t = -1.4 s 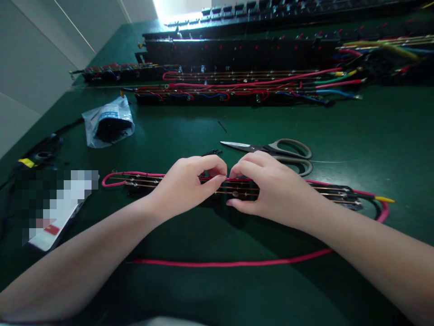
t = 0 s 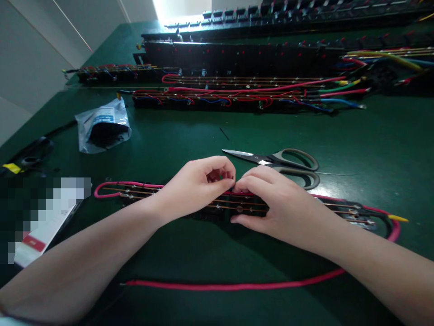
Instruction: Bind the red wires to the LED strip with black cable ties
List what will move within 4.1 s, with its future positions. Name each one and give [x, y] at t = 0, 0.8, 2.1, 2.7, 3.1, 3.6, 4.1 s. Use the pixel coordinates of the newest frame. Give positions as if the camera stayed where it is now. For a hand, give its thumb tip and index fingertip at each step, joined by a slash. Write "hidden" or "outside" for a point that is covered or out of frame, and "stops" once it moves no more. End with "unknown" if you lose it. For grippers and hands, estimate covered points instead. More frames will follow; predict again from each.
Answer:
left hand: [233, 181]/[233, 184] [230, 178]/[230, 181] [229, 182]/[232, 184] [229, 179]/[231, 182] [227, 179]/[229, 181] [224, 177]/[227, 178] [226, 174]/[228, 176]
right hand: [237, 215]/[235, 197] [236, 204]/[233, 197] [237, 204]/[234, 198] [238, 205]/[232, 198] [238, 205]/[230, 194] [237, 204]/[228, 190] [237, 205]/[230, 194]

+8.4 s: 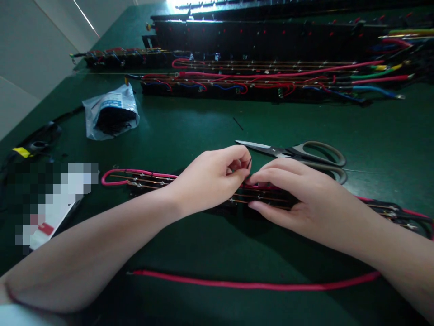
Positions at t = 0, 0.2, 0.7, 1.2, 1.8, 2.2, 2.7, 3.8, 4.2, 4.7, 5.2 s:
black LED strip with copper rails: [263, 197] [264, 197] [264, 197] [264, 196] [263, 196] [263, 196] [263, 196] [268, 197] [265, 197] [248, 195] [245, 201]
long red wire: [298, 288] [298, 288] [298, 288] [298, 288] [298, 288] [298, 288] [298, 288] [298, 288] [298, 288] [298, 288] [281, 270]
left hand: [246, 171]/[247, 176] [244, 170]/[245, 176] [246, 170]/[247, 174] [249, 171]/[250, 173] [247, 169]/[246, 174] [247, 169]/[246, 173] [244, 167]/[244, 173] [243, 211]/[252, 192] [250, 210]/[253, 192] [238, 205]/[246, 188] [270, 247]/[252, 191]
right hand: [254, 200]/[247, 189] [253, 200]/[246, 189] [255, 201]/[247, 189] [255, 200]/[249, 188] [254, 200]/[247, 188] [254, 200]/[247, 189] [254, 200]/[246, 188] [257, 197]/[248, 192] [257, 196]/[247, 189] [251, 203]/[247, 194] [255, 260]/[266, 262]

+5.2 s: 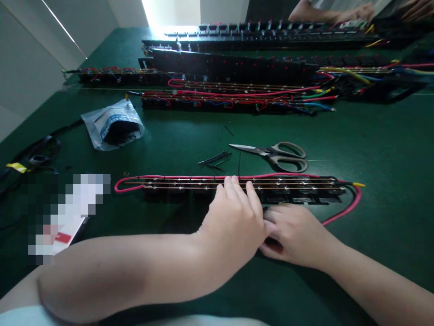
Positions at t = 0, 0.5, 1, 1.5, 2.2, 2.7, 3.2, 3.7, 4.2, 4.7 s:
black LED strip with copper rails: [244, 188] [243, 189] [244, 191] [248, 190] [260, 186] [252, 187] stops
long red wire: [275, 236] [264, 232] [267, 219] [268, 214] [275, 207] stops
left hand: [266, 218]/[248, 180] [244, 209]/[249, 182] [247, 204]/[250, 183] [251, 204]/[251, 182] [264, 195]/[256, 174] [259, 189]/[253, 176] [258, 190]/[255, 175] [256, 190]/[253, 176] [257, 190]/[254, 176] [261, 179]/[260, 166]
right hand: [256, 233]/[264, 234] [242, 231]/[253, 230] [268, 220]/[268, 223] [260, 216]/[268, 222] [283, 188]/[282, 179] [276, 189]/[274, 174] [271, 193]/[274, 179] stops

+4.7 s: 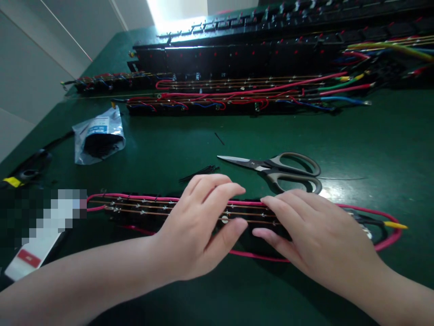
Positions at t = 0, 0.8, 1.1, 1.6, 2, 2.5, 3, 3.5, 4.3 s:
left hand: [238, 213]/[241, 192] [197, 173]/[197, 177] [198, 173]/[198, 174] [194, 182]/[191, 186] [201, 180]/[198, 186] [203, 179]/[202, 182] [200, 177]/[199, 179] [196, 182]/[196, 184] [192, 185]/[191, 188]

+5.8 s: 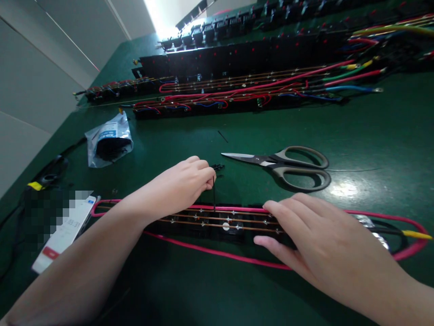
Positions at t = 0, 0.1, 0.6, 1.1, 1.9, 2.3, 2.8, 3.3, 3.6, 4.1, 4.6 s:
short black cable tie piece: hidden hidden hidden hidden hidden [188, 175] [205, 135] [208, 137] [212, 136] stops
left hand: [210, 181]/[209, 189] [209, 176]/[210, 183] [209, 176]/[208, 176] [203, 180]/[202, 182] [198, 180]/[196, 185] [191, 176]/[191, 179] [195, 141]/[195, 143] [205, 136]/[200, 141] [195, 133]/[201, 130] [204, 138]/[208, 132] [203, 135]/[207, 127]

